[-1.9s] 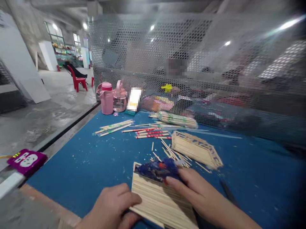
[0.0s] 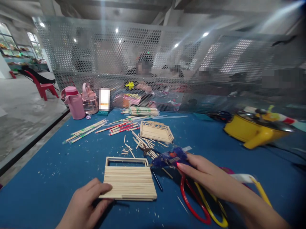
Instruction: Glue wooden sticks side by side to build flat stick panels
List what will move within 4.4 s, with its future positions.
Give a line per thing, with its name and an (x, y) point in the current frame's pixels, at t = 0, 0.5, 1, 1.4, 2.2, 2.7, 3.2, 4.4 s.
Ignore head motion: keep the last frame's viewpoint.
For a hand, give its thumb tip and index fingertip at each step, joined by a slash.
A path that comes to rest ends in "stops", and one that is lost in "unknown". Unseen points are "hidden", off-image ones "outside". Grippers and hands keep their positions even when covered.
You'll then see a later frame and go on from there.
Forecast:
blue hot glue gun: (170, 158) (179, 147) (158, 124) (159, 127) stops
wooden stick: (107, 197) (108, 196) (107, 193) (128, 160) (128, 163) (127, 163) (135, 165) (128, 165)
left hand: (109, 197)/(112, 189) (110, 197)/(113, 190) (104, 193)/(112, 185) (116, 172)/(124, 162) (93, 175)/(101, 163) (95, 177)/(106, 162) (136, 179)/(135, 167) (114, 176)/(117, 162)
right hand: (176, 161)/(184, 171) (180, 148)/(180, 154) (161, 128)/(161, 119) (150, 157)/(143, 154) (149, 162)/(144, 164) (148, 163)/(143, 166) (147, 164)/(143, 168) (160, 166)/(153, 156)

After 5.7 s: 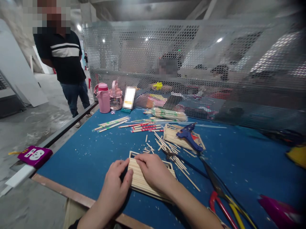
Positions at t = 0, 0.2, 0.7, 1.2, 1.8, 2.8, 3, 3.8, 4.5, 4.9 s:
blue-handled cutting pliers: (171, 156) (171, 156) (171, 156) (171, 156) (171, 156) (171, 156) (171, 156) (188, 156) (183, 153) (183, 153)
left hand: (130, 169)/(133, 160) (130, 169)/(132, 160) (130, 170)/(132, 158) (128, 170)/(130, 159) (128, 170)/(129, 158) (143, 177)/(145, 165) (141, 178)/(145, 166) (141, 183)/(138, 184) outside outside/(182, 220)
right hand: (139, 159)/(132, 166) (138, 159)/(133, 167) (184, 178)/(175, 167) (188, 183)/(181, 174) (177, 179)/(171, 167) (158, 185)/(156, 166) (178, 172)/(173, 165) (197, 165)/(193, 162) (162, 197)/(152, 204) (160, 183)/(143, 176)

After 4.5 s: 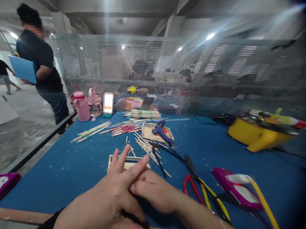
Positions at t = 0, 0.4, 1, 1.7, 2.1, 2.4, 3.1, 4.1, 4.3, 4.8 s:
wooden stick: hidden hidden hidden (133, 149) (128, 156) (133, 154) (130, 158) (128, 160) stops
left hand: outside/(146, 218) (149, 221)/(149, 202) (104, 174)/(106, 166) (106, 173)/(105, 159) (112, 157)/(115, 147) (115, 154)/(118, 156) (107, 156)/(113, 155) (107, 165)/(113, 158) stops
right hand: (128, 187)/(121, 196) (129, 176)/(116, 174) (152, 156)/(153, 159) (146, 155)/(140, 154) (146, 156)/(141, 156) (151, 155)/(146, 156) (151, 159)/(148, 163) (150, 160)/(144, 163) stops

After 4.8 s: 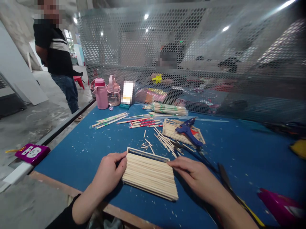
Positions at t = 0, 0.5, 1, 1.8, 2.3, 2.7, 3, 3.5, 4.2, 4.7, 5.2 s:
wooden stick: (148, 158) (149, 159) (149, 160) (149, 160) (150, 159) (161, 163) (163, 164) (163, 163) (163, 163) (162, 162) (155, 160)
left hand: (125, 158)/(131, 152) (126, 159)/(129, 154) (125, 159)/(130, 153) (125, 158)/(129, 152) (128, 158)/(133, 152) (162, 181)/(164, 172) (160, 179)/(164, 170) (173, 204)/(164, 168) (174, 212)/(163, 165) (175, 209)/(163, 166) (148, 165)/(147, 146)
right hand: (174, 164)/(165, 167) (174, 165)/(170, 170) (175, 166)/(169, 170) (175, 166)/(169, 170) (175, 166)/(170, 171) (175, 166)/(171, 172) (179, 167)/(170, 162) (174, 166)/(171, 171) (174, 164)/(171, 168) stops

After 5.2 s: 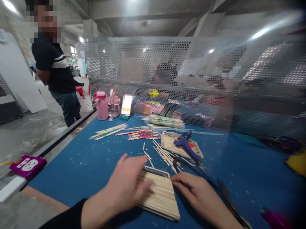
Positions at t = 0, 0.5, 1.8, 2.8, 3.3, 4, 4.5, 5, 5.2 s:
blue-handled cutting pliers: (179, 160) (179, 160) (179, 160) (179, 160) (179, 160) (179, 160) (179, 160) (180, 164) (192, 159)
wooden stick: (154, 175) (148, 173) (148, 174) (160, 177) (153, 174) (144, 170) (137, 169) (137, 166) (139, 167)
left hand: (147, 180)/(146, 160) (125, 170)/(131, 167) (125, 171)/(129, 170) (163, 202)/(156, 195) (163, 203)/(155, 191) (160, 184)/(162, 171) (157, 170)/(157, 178) (153, 165)/(152, 175) (154, 168)/(154, 176)
right hand: (173, 180)/(169, 185) (173, 179)/(168, 185) (173, 180)/(169, 186) (177, 181)/(168, 180) (173, 178)/(170, 182) (172, 175)/(167, 177) (164, 172)/(159, 174) (181, 175)/(186, 183) (196, 168)/(197, 175)

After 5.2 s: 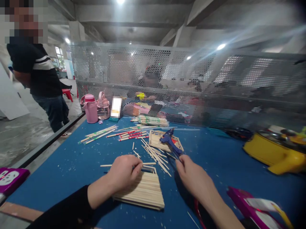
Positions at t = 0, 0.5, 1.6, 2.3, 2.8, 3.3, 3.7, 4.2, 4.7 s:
blue-handled cutting pliers: (174, 153) (165, 140) (152, 157) (148, 159) (147, 159) (144, 148) (159, 157) (154, 160) (154, 160)
wooden stick: (128, 165) (145, 168) (136, 147) (136, 155) (138, 149) (133, 145) (132, 151) (125, 163) (136, 167)
left hand: (141, 164)/(142, 171) (152, 166)/(153, 176) (137, 148)/(138, 156) (142, 154)/(139, 163) (140, 149)/(133, 162) (136, 143)/(130, 155) (135, 151)/(141, 153) (139, 164)/(147, 158) (114, 156)/(120, 150)
right hand: (177, 160)/(178, 166) (172, 155)/(176, 165) (158, 171)/(146, 148) (155, 173)/(144, 151) (154, 171)/(145, 148) (155, 158)/(145, 140) (166, 163)/(156, 149) (158, 160)/(156, 150) (159, 170)/(153, 174)

